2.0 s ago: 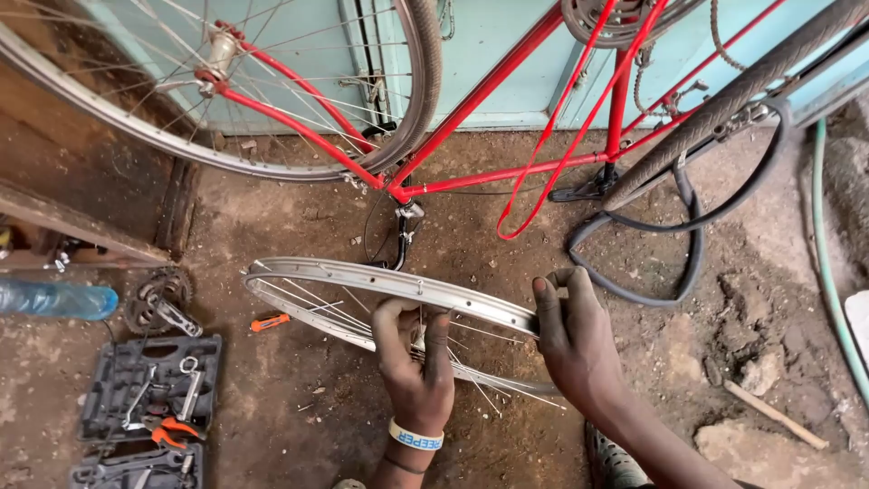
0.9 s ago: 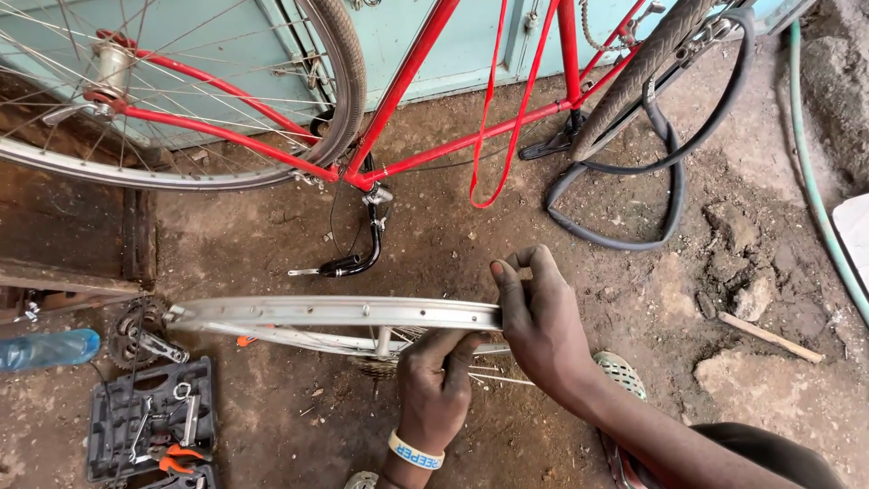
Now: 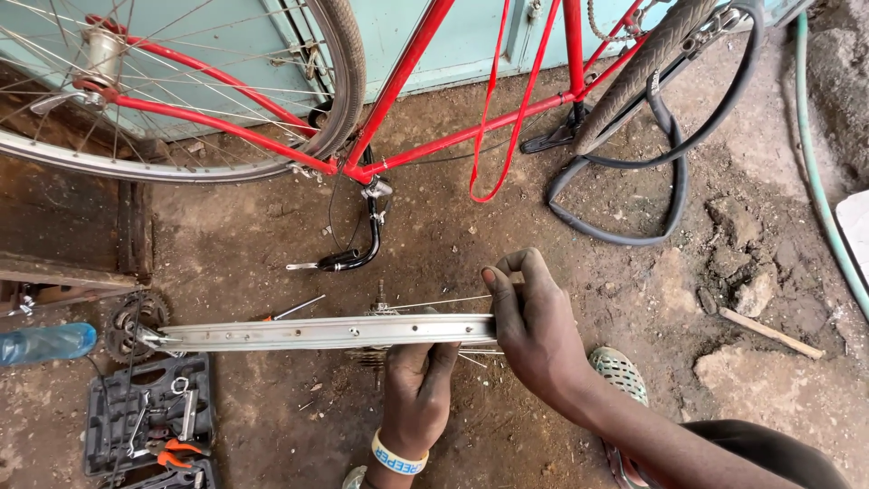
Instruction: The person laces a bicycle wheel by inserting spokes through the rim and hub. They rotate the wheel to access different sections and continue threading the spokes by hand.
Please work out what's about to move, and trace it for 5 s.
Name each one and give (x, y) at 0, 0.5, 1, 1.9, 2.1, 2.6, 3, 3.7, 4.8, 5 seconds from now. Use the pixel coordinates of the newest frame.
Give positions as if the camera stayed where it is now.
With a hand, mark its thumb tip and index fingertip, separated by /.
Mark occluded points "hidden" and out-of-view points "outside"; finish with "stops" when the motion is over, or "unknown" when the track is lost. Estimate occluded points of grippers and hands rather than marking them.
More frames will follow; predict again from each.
silver partly laced bicycle wheel: (372, 331) (357, 340) (346, 348) (351, 350) (349, 351) (354, 358) (355, 358) (353, 365) (360, 363) (360, 364)
left hand: (455, 339)/(473, 342) (453, 331)/(464, 326) (450, 332)/(463, 336) (454, 335)/(466, 346) (456, 335)/(470, 341) (468, 343)/(482, 338) stops
right hand: (489, 275)/(497, 284) (487, 329)/(476, 317) (483, 328)/(467, 323) (492, 333)/(475, 327) (485, 338)/(476, 329) (478, 344)/(497, 332) (484, 343)/(490, 332) (478, 340)/(495, 337) (486, 333)/(512, 340) (497, 324)/(509, 334)

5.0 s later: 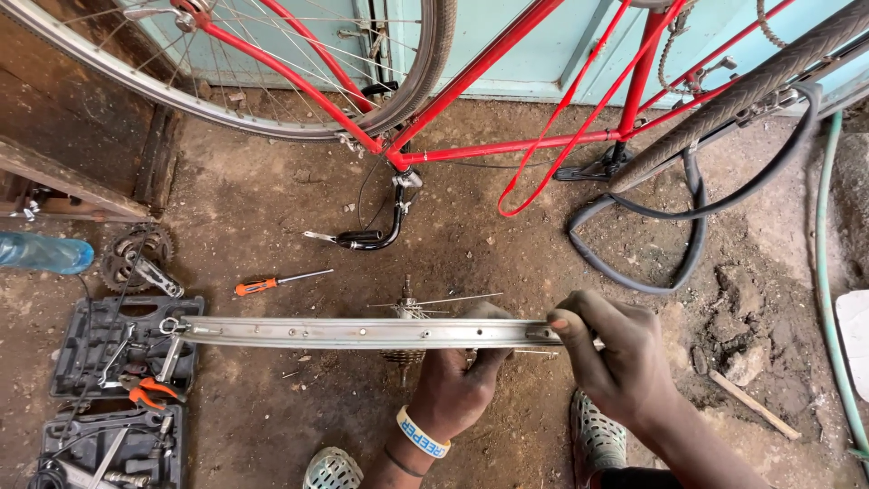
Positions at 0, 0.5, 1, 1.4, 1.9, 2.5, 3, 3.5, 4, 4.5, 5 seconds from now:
silver partly laced bicycle wheel: (401, 331) (397, 318) (396, 301) (388, 293) (376, 286) (379, 292) (401, 298) (440, 309) (464, 310) (494, 293) (496, 297)
left hand: (517, 335)/(521, 335) (497, 321)/(506, 318) (403, 297)/(412, 293) (383, 285)/(388, 283) (392, 282)/(408, 288) (386, 291)/(401, 300) (404, 307)/(422, 312) (403, 300)/(419, 316) (433, 300)/(446, 305) (446, 291)/(433, 284) (486, 329)/(495, 319)
right hand: (552, 320)/(554, 334) (541, 322)/(545, 298) (534, 298)/(532, 269) (521, 301)/(521, 273) (484, 354)/(494, 351) (467, 359)/(472, 315) (456, 400)/(465, 335) (500, 383)/(468, 351) (570, 443)/(505, 390) (607, 338)/(593, 336) (595, 331)/(572, 328)

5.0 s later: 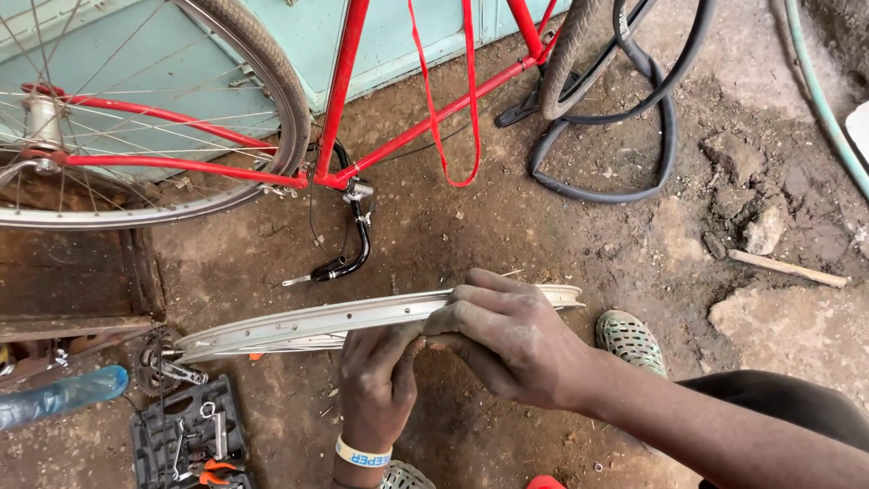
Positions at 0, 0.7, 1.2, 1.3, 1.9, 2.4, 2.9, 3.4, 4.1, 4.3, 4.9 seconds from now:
silver partly laced bicycle wheel: (383, 318) (365, 321) (364, 336) (368, 336) (360, 398) (334, 414) (318, 392) (313, 411) (297, 434) (286, 444) (296, 448)
left hand: (414, 337)/(421, 324) (328, 337)/(328, 310) (319, 343)/(322, 319) (330, 341)/(345, 328) (322, 358)/(342, 350) (305, 372)/(329, 365) (293, 365)/(316, 351) (267, 390)/(297, 370) (260, 389)/(280, 393) (248, 397)/(263, 418) (239, 407)/(239, 444)
right hand: (439, 338)/(432, 335) (425, 338)/(438, 301) (449, 323)/(456, 307) (458, 331)/(444, 322) (433, 346)/(434, 338) (344, 275)/(357, 337) (368, 291)/(347, 322) (396, 355)/(372, 354) (385, 390)/(379, 390) (377, 434)/(366, 414) (403, 427)/(389, 407)

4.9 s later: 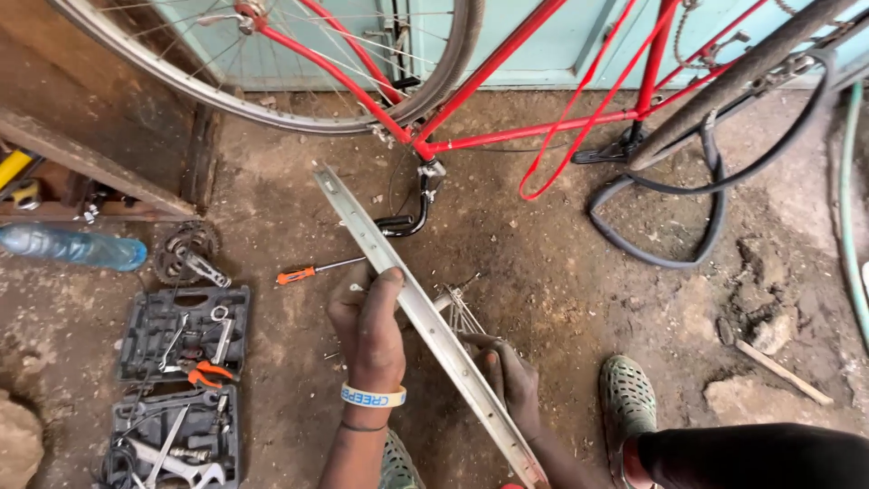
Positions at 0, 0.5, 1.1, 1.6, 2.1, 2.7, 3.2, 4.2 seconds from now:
silver partly laced bicycle wheel: (432, 323) (421, 330) (375, 349) (390, 336) (432, 328) (440, 315) (450, 314) (466, 308)
left hand: (393, 272)/(383, 302) (387, 273)/(381, 312) (371, 273)/(356, 311) (374, 270)/(364, 309) (403, 287)/(376, 330) (390, 304)/(391, 328) (390, 313)/(389, 337) (430, 317)/(423, 343)
right hand: (490, 355)/(469, 339) (434, 395)/(427, 381) (450, 466)/(453, 470) (483, 354)/(489, 373) (419, 218)/(421, 210) (442, 299)/(451, 270) (440, 298)/(438, 263) (420, 289)/(422, 287)

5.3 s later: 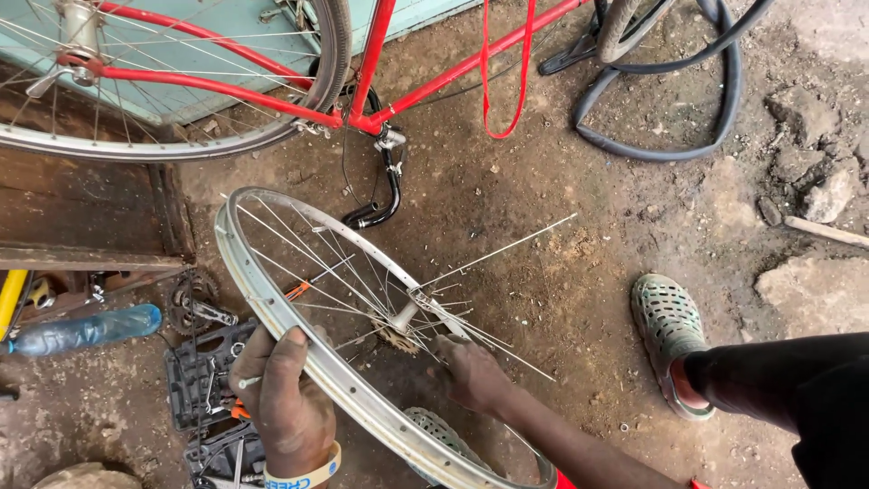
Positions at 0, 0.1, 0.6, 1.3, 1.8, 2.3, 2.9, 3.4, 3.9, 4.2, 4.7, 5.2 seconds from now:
silver partly laced bicycle wheel: (396, 326) (397, 326) (399, 321) (403, 320) (425, 332) (425, 332) (430, 332) (432, 329) (429, 334) (431, 331) (430, 334) (436, 331)
left hand: (295, 338)/(309, 338) (295, 339)/(312, 341) (285, 348)/(291, 323) (297, 328)/(307, 328) (288, 336)/(285, 299) (264, 372)/(278, 380) (283, 373)/(296, 369) (289, 371)/(304, 370) (289, 369)/(291, 361) (295, 363)/(299, 367) (299, 365)/(299, 351) (314, 357)/(300, 333)
right hand: (433, 365)/(432, 336) (428, 355)/(432, 352) (417, 328)/(407, 330) (434, 371)/(430, 331) (466, 360)/(463, 350) (469, 361)/(456, 346) (454, 368)/(452, 327) (464, 357)/(457, 350) (494, 394)/(486, 366) (472, 383)/(461, 329) (456, 383)/(460, 352) (478, 369)/(464, 341)

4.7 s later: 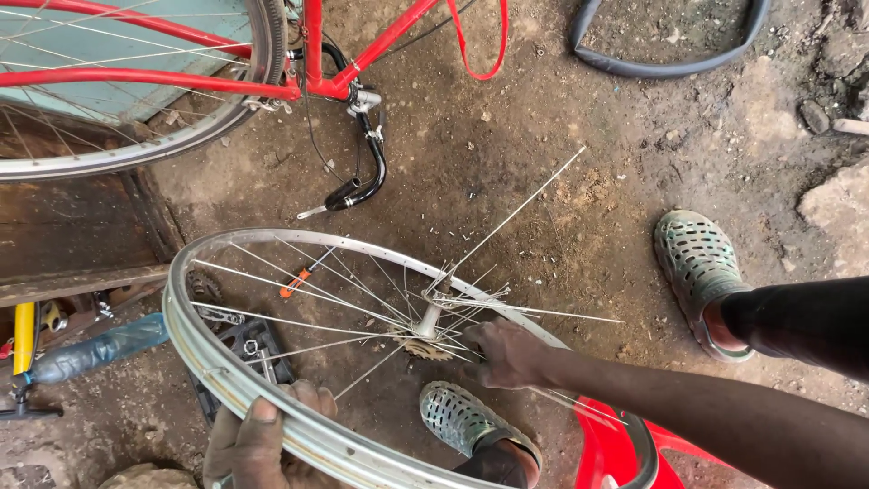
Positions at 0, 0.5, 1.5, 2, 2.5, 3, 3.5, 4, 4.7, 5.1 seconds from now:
silver partly laced bicycle wheel: (417, 340) (421, 341) (391, 368) (395, 377) (416, 339) (420, 339) (424, 341) (435, 340) (436, 372) (422, 391)
left hand: (267, 405)/(270, 384) (277, 401)/(265, 367) (319, 344)/(340, 369) (287, 388)/(301, 379) (266, 387)/(261, 354) (273, 396)/(278, 381) (284, 398)/(267, 356) (298, 424)/(307, 396) (315, 433)/(335, 428) (299, 430)/(306, 477)
right hand: (463, 372)/(465, 336) (485, 354)/(467, 325) (470, 376)/(477, 373) (496, 394)/(478, 387) (438, 339)/(434, 325) (449, 341)/(449, 327) (476, 316)/(457, 317) (477, 316)/(510, 346) (538, 345)/(531, 341) (558, 350)/(566, 354)

